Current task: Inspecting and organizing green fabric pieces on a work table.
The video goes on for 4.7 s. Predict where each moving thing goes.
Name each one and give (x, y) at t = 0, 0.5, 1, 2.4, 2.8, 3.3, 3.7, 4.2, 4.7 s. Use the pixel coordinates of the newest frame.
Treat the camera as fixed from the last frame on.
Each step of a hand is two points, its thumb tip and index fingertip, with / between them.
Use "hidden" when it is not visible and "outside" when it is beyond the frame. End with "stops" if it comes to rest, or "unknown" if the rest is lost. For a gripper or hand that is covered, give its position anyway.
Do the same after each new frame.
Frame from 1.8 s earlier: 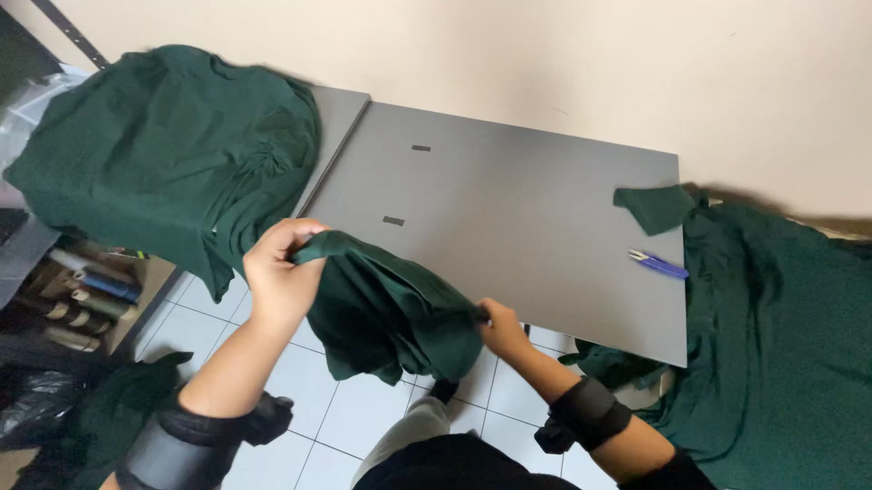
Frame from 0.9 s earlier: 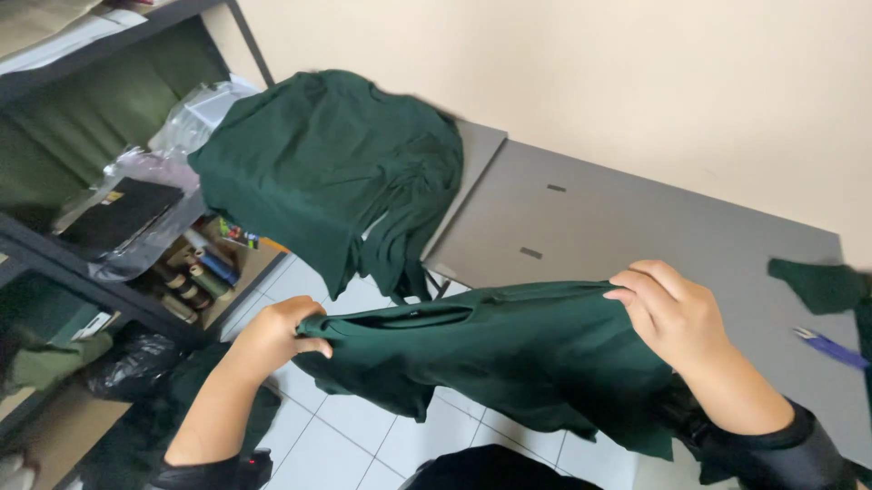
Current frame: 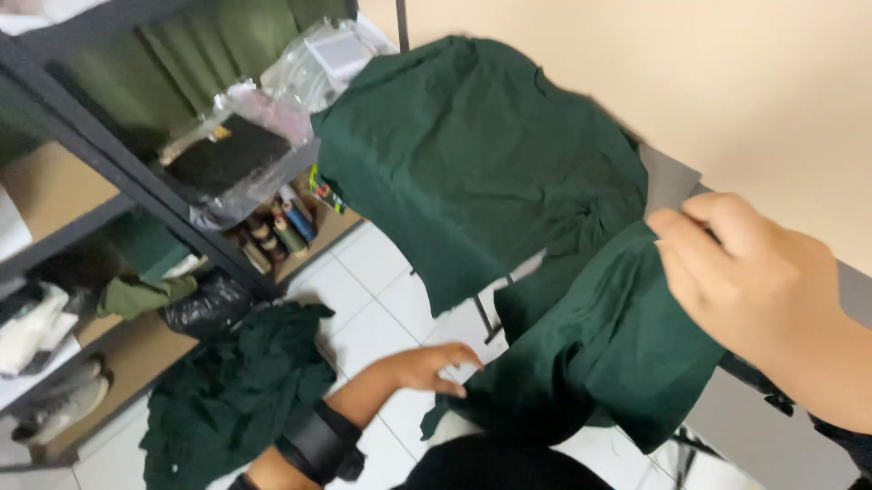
dark green long-sleeved shirt: (599, 347) (512, 236) (380, 175) (479, 194) (501, 179) (499, 184) (495, 179) (500, 168) (494, 157)
left hand: (462, 396)/(481, 372) (368, 270)/(376, 271) (214, 150)/(226, 128) (428, 118)/(430, 94) (398, 149)/(408, 125) (388, 174)/(383, 147) (387, 183)/(385, 153) (406, 189)/(402, 155) (418, 170)/(414, 138)
right hand: (680, 226)/(669, 217) (522, 112)/(511, 93) (507, 105)/(522, 98) (599, 186)/(616, 175) (617, 211)/(639, 211) (661, 241)/(673, 250) (614, 185)/(632, 180) (528, 126)/(536, 117) (550, 95)/(558, 94)

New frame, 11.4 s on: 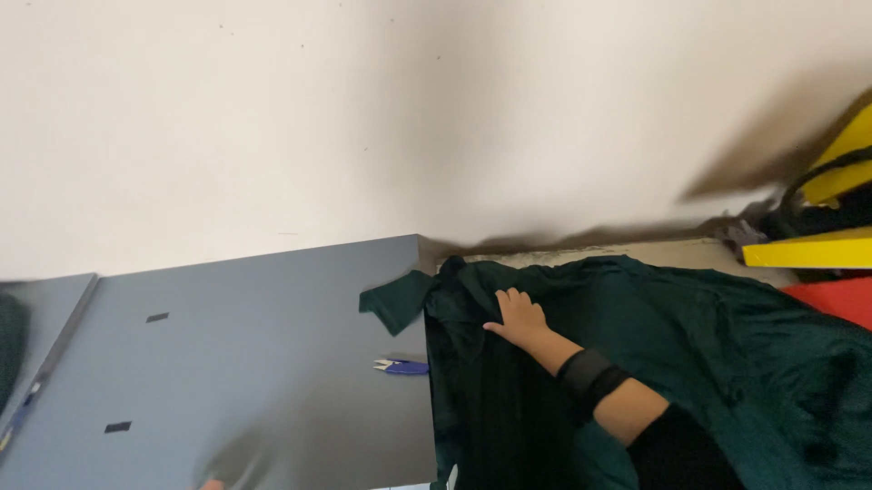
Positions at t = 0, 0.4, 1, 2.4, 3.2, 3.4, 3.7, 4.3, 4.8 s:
dark green long-sleeved shirt: (572, 367) (538, 368) (593, 444) (602, 455) outside outside outside outside outside
right hand: (493, 324)/(502, 298) (543, 274)/(534, 273) (509, 431)/(511, 427) (697, 364)/(694, 338) outside outside outside outside (232, 197)/(227, 187)

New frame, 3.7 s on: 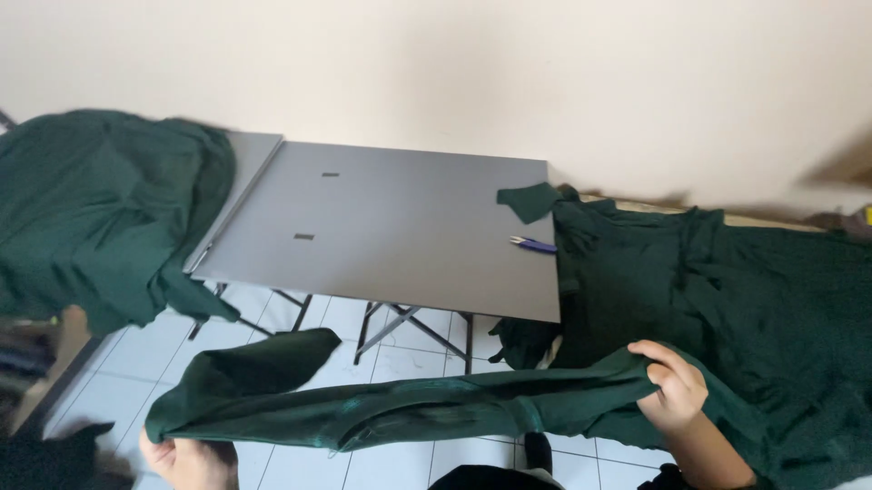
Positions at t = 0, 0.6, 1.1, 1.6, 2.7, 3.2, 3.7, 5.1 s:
dark green long-sleeved shirt: (422, 408) (327, 336) (326, 176) (355, 225) (391, 230) stops
blue thread snips: (534, 245) (534, 245) (534, 245) (534, 245) (534, 245) (573, 265) (577, 274) (348, 254)
left hand: (183, 405)/(188, 408) (93, 347)/(93, 341) (105, 105)/(107, 96) (243, 236)/(249, 225) (305, 271)/(309, 273) (270, 275)/(273, 275) (304, 312)/(298, 311) (309, 277)/(309, 272)
right hand: (623, 364)/(643, 372) (514, 235)/(515, 230) (448, 68)/(448, 59) (477, 258)/(470, 244) (536, 283)/(532, 250) (590, 274)/(595, 274) (586, 291)/(598, 279) (361, 277)/(365, 267)

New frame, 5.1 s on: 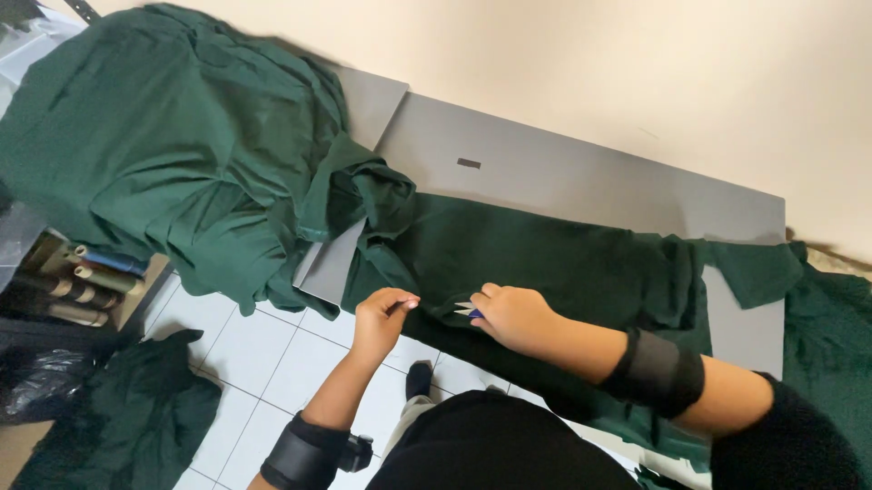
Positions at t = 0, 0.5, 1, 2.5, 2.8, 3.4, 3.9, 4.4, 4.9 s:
dark green long-sleeved shirt: (531, 279) (531, 279) (531, 279) (531, 279) (531, 279) (531, 279) (519, 277) (515, 257) (523, 248)
blue thread snips: (471, 310) (442, 309) (461, 312) (630, 305) (729, 350) (726, 346) (725, 229) (653, 284) hidden
left hand: (412, 304)/(413, 299) (412, 302)/(415, 300) (390, 308)/(393, 305) (393, 347)/(400, 344) (310, 396)/(312, 395) (403, 305)/(413, 272) (403, 183)/(410, 190) (423, 257)/(424, 236) (400, 305)/(407, 267)
right hand: (476, 325)/(482, 308) (458, 322)/(462, 310) (479, 328)/(476, 313) (620, 331)/(623, 310) (708, 367)/(717, 351) (670, 350)/(670, 302) (697, 239)/(700, 226) (635, 304)/(630, 285) (595, 382)/(611, 330)

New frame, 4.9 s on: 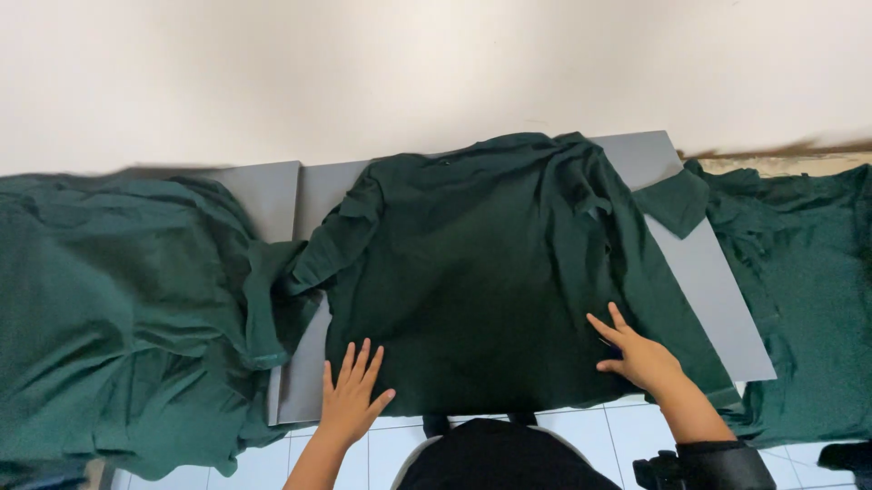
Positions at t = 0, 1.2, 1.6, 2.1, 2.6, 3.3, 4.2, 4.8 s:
dark green long-sleeved shirt: (477, 279) (481, 283) (492, 283) (473, 266) (479, 263) (479, 263) (476, 276) (473, 312)
blue thread snips: hidden hidden hidden (637, 298) (638, 276) (651, 289) (623, 267) (736, 468)
left hand: (391, 393)/(380, 351) (369, 378)/(366, 361) (361, 379)/(358, 354) (336, 341)/(356, 313) (349, 295)/(355, 280) (363, 269)/(347, 274) (448, 353)/(450, 333) (637, 405)/(669, 402)
right hand: (599, 371)/(587, 317) (616, 325)/(611, 294) (639, 337)/(635, 305) (627, 307)/(621, 277) (625, 288)/(621, 259) (642, 300)/(617, 271) (622, 278)/(607, 255) (722, 463)/(729, 449)

